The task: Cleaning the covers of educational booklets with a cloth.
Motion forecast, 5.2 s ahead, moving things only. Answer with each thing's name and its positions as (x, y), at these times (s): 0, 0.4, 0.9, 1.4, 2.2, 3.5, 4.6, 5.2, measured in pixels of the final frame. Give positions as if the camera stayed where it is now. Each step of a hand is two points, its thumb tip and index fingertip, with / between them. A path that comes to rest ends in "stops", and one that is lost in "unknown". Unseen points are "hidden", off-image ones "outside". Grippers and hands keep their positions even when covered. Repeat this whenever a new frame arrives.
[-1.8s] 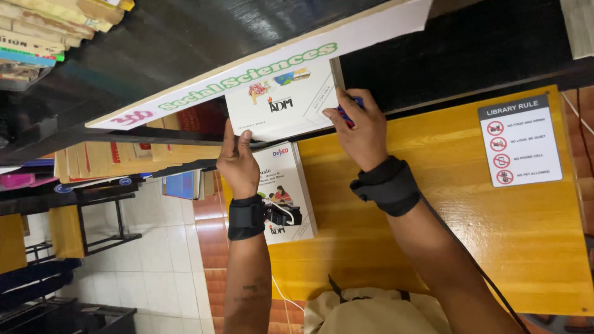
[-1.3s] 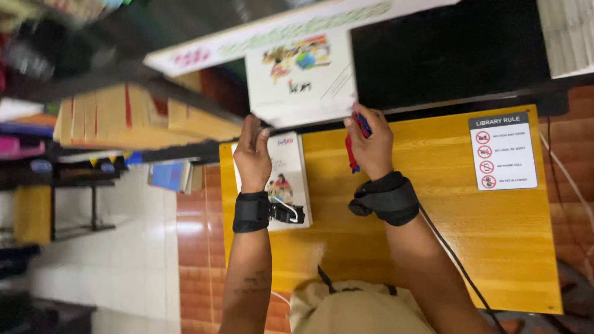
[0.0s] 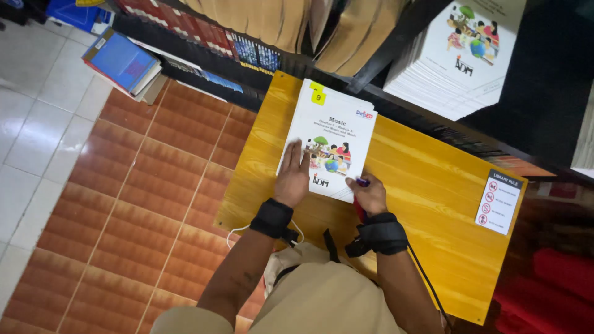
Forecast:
white Music booklet: (329, 141) (336, 141) (365, 155) (405, 192) (446, 228) (448, 245) (451, 256) (444, 231)
red and blue cloth: (360, 197) (364, 198) (393, 219) (457, 263) (536, 251) (520, 266) (560, 253) (510, 259)
left hand: (303, 170)/(305, 152) (306, 169)/(304, 145) (319, 155)/(309, 136) (383, 199)/(379, 175) (449, 255)/(450, 240) (453, 270)/(461, 257) (452, 271)/(458, 265) (439, 254)/(447, 245)
right hand: (348, 180)/(358, 180) (355, 182)/(360, 183) (387, 198)/(386, 196) (445, 244)/(445, 238) (549, 248)/(564, 234) (513, 264)/(558, 260) (559, 251)/(575, 253) (499, 262)/(529, 260)

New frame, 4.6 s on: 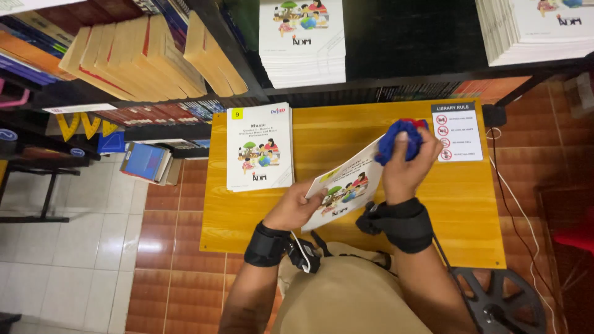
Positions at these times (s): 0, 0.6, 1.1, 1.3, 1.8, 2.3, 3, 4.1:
white Music booklet: (348, 188) (342, 173) (340, 172) (340, 178) (343, 177) (339, 171) (333, 168) (333, 174)
red and blue cloth: (401, 138) (334, 157) (330, 162) (375, 137) (373, 142) (331, 164) (338, 159) (353, 151)
left hand: (325, 194)/(333, 188) (322, 187)/(329, 178) (321, 185)/(328, 175) (321, 187)/(329, 180) (322, 190)/(328, 184) (320, 187)/(326, 179) (317, 181)/(322, 170) (316, 179)/(325, 168)
right hand: (398, 137)/(411, 132) (335, 165)/(341, 149) (332, 171)/(328, 155) (366, 145)/(376, 131) (374, 147)/(385, 135) (330, 181)/(323, 167) (347, 167)/(343, 152) (349, 156)/(350, 141)

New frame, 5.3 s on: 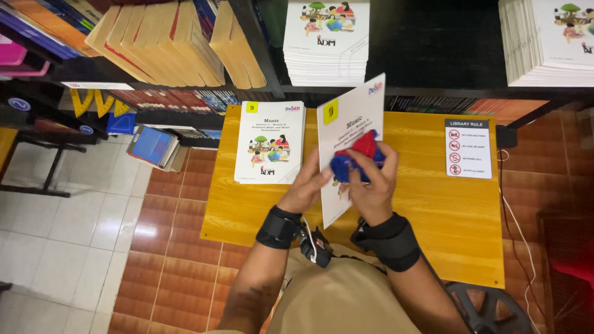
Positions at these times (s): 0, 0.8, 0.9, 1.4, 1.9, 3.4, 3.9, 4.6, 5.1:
white Music booklet: (350, 150) (353, 151) (349, 148) (335, 142) (327, 139) (349, 125) (335, 113) (333, 109) (324, 117)
red and blue cloth: (357, 157) (393, 147) (375, 151) (350, 165) (357, 155) (334, 166) (331, 176) (331, 175) (340, 174)
left hand: (328, 172)/(332, 144) (331, 169)/(337, 159) (330, 167)/(335, 156) (318, 161)/(322, 150) (310, 159)/(315, 147) (307, 166)/(321, 167) (297, 155)/(320, 140) (316, 157)/(319, 144) (311, 162)/(311, 146)
right hand: (356, 168)/(351, 153) (388, 153)/(393, 138) (380, 159)/(384, 142) (357, 172)/(354, 156) (346, 179)/(354, 148) (343, 181)/(330, 166) (342, 195)/(319, 185) (344, 193)/(321, 181) (351, 191)/(331, 184)

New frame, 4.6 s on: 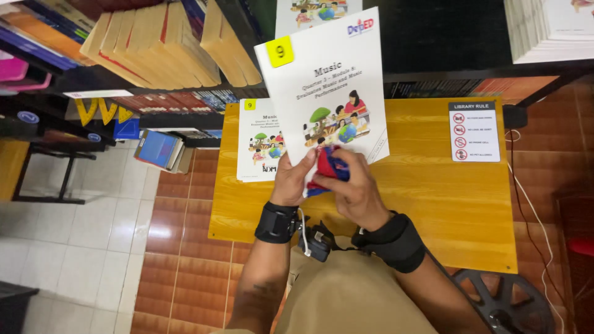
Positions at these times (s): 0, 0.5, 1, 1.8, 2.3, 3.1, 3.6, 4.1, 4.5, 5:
white Music booklet: (328, 102) (319, 111) (316, 111) (318, 113) (320, 115) (320, 145) (319, 149) (348, 166) (353, 174) (350, 171)
red and blue cloth: (327, 170) (337, 168) (355, 154) (351, 162) (351, 159) (379, 159) (394, 142) (387, 142) (383, 145) (362, 148)
left hand: (312, 153)/(315, 139) (307, 157)/(307, 141) (303, 159)/(307, 144) (306, 160)/(308, 144) (308, 165)/(312, 147) (289, 150)/(268, 125) (293, 167)/(290, 149) (335, 178)/(341, 165) (341, 182)/(348, 166) (341, 180)/(346, 161)
right hand: (341, 188)/(316, 177) (349, 185)/(328, 179) (359, 175)/(343, 164) (357, 178)/(339, 170) (352, 178)/(337, 169) (366, 175)/(374, 165) (375, 159)/(394, 134) (377, 151)/(393, 131) (369, 157)/(373, 139) (361, 164)/(374, 133)

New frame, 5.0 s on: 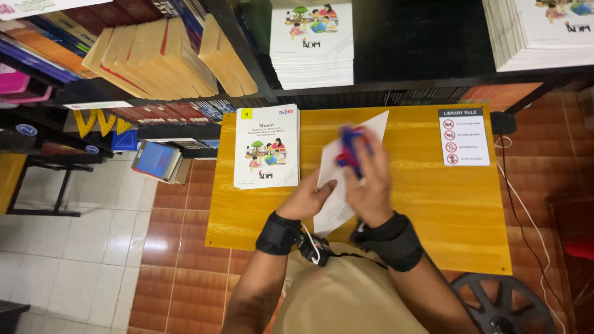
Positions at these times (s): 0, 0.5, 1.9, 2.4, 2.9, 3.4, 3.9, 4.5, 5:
white Music booklet: (343, 174) (350, 166) (343, 180) (330, 169) (332, 169) (338, 167) (343, 153) (336, 163) (327, 157)
red and blue cloth: (353, 149) (326, 163) (385, 139) (347, 157) (348, 155) (330, 159) (320, 164) (339, 164) (372, 150)
left hand: (334, 183)/(339, 165) (334, 182)/(338, 165) (324, 190)/(332, 177) (316, 181)/(321, 169) (317, 185)/(323, 168) (315, 180)/(331, 163) (307, 168)/(327, 155) (321, 166)/(325, 157) (313, 163)/(316, 153)
right hand: (352, 165)/(363, 135) (341, 176)/(328, 158) (385, 152)/(386, 135) (353, 170)/(347, 151) (350, 176)/(336, 159) (342, 172)/(330, 155) (342, 173)/(328, 155) (350, 173)/(342, 160) (369, 162)/(367, 146)

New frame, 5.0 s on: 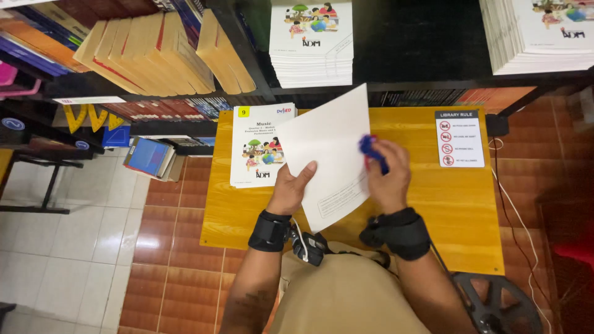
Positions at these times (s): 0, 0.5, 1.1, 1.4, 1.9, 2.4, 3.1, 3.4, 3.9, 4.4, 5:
white Music booklet: (327, 158) (346, 141) (335, 132) (336, 141) (335, 143) (329, 133) (322, 135) (331, 128) (340, 129) (346, 123) (314, 115)
red and blue cloth: (372, 151) (339, 159) (318, 180) (353, 155) (360, 154) (333, 170) (370, 154) (325, 176) (333, 165) (329, 167) (335, 170)
left hand: (313, 164)/(316, 153) (324, 171)/(334, 150) (306, 162)/(321, 153) (316, 167)/(323, 157) (314, 166)/(321, 156) (309, 159)/(313, 148) (305, 159)/(310, 146) (313, 158)/(320, 148) (312, 166)/(331, 163) (298, 160)/(323, 153) (297, 157)/(306, 147)
right hand: (369, 163)/(368, 148) (340, 170)/(338, 155) (329, 186)/(313, 173) (360, 163)/(358, 142) (372, 158)/(374, 138) (353, 179)/(336, 160) (376, 160)/(376, 141) (337, 187)/(319, 171) (345, 179)/(329, 160) (347, 178)/(330, 156) (342, 187)/(327, 171)

